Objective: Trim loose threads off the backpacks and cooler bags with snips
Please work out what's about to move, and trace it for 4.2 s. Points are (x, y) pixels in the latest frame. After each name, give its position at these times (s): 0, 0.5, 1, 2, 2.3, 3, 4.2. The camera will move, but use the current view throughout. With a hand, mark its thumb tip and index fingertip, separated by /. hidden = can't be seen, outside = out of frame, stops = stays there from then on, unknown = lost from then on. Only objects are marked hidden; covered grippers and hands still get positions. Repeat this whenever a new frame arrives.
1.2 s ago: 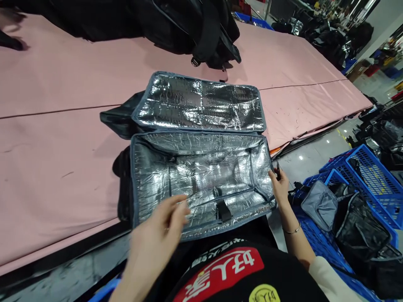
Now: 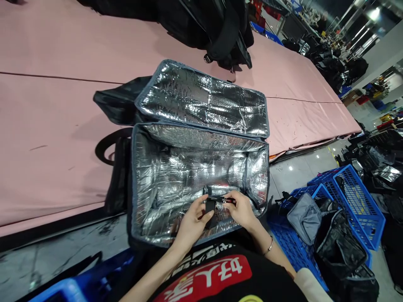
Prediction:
black thread snips with red end: (228, 201) (229, 204) (231, 205) (220, 204) (222, 203) (226, 202) (220, 201)
right hand: (226, 205)/(223, 201) (226, 209)/(224, 206) (225, 207)/(225, 204) (225, 207)/(217, 203) (220, 205)/(217, 204) (226, 206)/(225, 201) (212, 206)/(215, 202)

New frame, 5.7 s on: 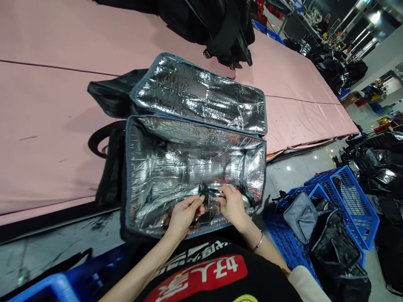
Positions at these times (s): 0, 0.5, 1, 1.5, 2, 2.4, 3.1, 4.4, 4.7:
black thread snips with red end: (219, 194) (220, 195) (221, 193) (220, 208) (222, 196) (240, 184) (277, 157) (273, 193) (274, 185)
left hand: (207, 196)/(202, 208) (208, 196)/(202, 207) (208, 196)/(203, 206) (201, 194)/(205, 195) (211, 204)/(206, 208) (210, 202)/(202, 208) (208, 198)/(205, 198) (112, 220)/(99, 223) unknown
right hand: (220, 197)/(216, 192) (221, 197)/(217, 193) (219, 195)/(216, 192) (206, 220)/(206, 210) (211, 198)/(216, 203) (231, 181)/(232, 193) (271, 153)/(264, 159) (265, 193)/(266, 198) (268, 183)/(268, 190)

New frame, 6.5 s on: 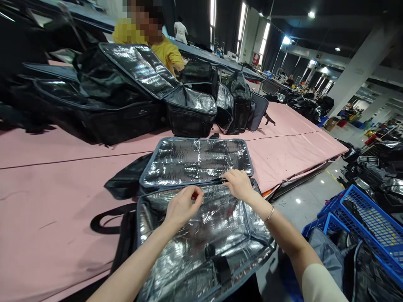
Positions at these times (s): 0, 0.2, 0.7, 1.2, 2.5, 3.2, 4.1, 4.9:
left hand: (201, 194)/(199, 198) (201, 195)/(199, 198) (210, 203)/(210, 196) (219, 185)/(219, 192) (208, 179)/(209, 182) (208, 179)/(209, 183) (206, 180)/(208, 184) (210, 184)/(213, 185)

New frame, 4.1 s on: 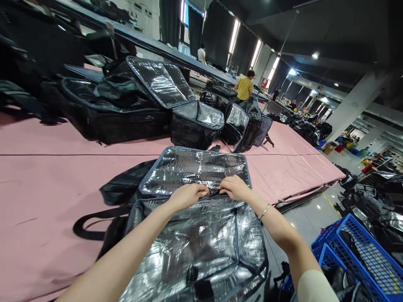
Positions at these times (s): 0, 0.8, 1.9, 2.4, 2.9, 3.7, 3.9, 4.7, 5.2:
black thread snips with red end: (218, 191) (220, 192) (211, 190) (194, 193) (191, 194) (194, 207) (194, 209) (191, 205) (219, 202)
left hand: (205, 192)/(207, 196) (209, 196)/(211, 198) (174, 191)/(174, 197) (173, 191)/(176, 197) (173, 192)/(174, 199) (168, 204)/(172, 202) (173, 200)/(176, 199) (181, 196)/(179, 201) (195, 200)/(198, 194)
right hand: (218, 191)/(219, 190) (224, 192)/(223, 192) (202, 193)/(209, 198) (195, 194)/(198, 193) (191, 195)/(194, 194) (189, 208)/(195, 206) (188, 211)/(194, 209) (186, 207)/(190, 206) (216, 202)/(219, 202)

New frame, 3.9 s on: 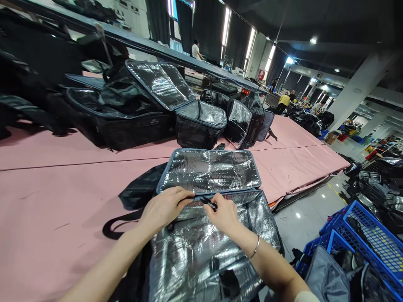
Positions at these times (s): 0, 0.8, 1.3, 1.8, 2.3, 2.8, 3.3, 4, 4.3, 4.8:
black thread snips with red end: (211, 205) (208, 202) (233, 197) (234, 202) (238, 201) (237, 199) (236, 202) (235, 200) (234, 202) (237, 192)
left hand: (191, 198)/(193, 196) (198, 194)/(196, 198) (211, 197)/(213, 190) (213, 202)/(219, 200) (212, 201)/(218, 201) (224, 192)/(223, 197) (222, 191)/(221, 193) (216, 187)/(212, 195) (209, 190)/(208, 192) (208, 189)/(209, 193)
right hand: (206, 207)/(211, 204) (203, 203)/(207, 202) (230, 197)/(233, 197) (230, 204)/(234, 201) (235, 201)/(237, 202) (234, 200)/(236, 202) (233, 201)/(235, 201) (231, 201)/(233, 200) (230, 203)/(233, 201) (235, 195)/(235, 190)

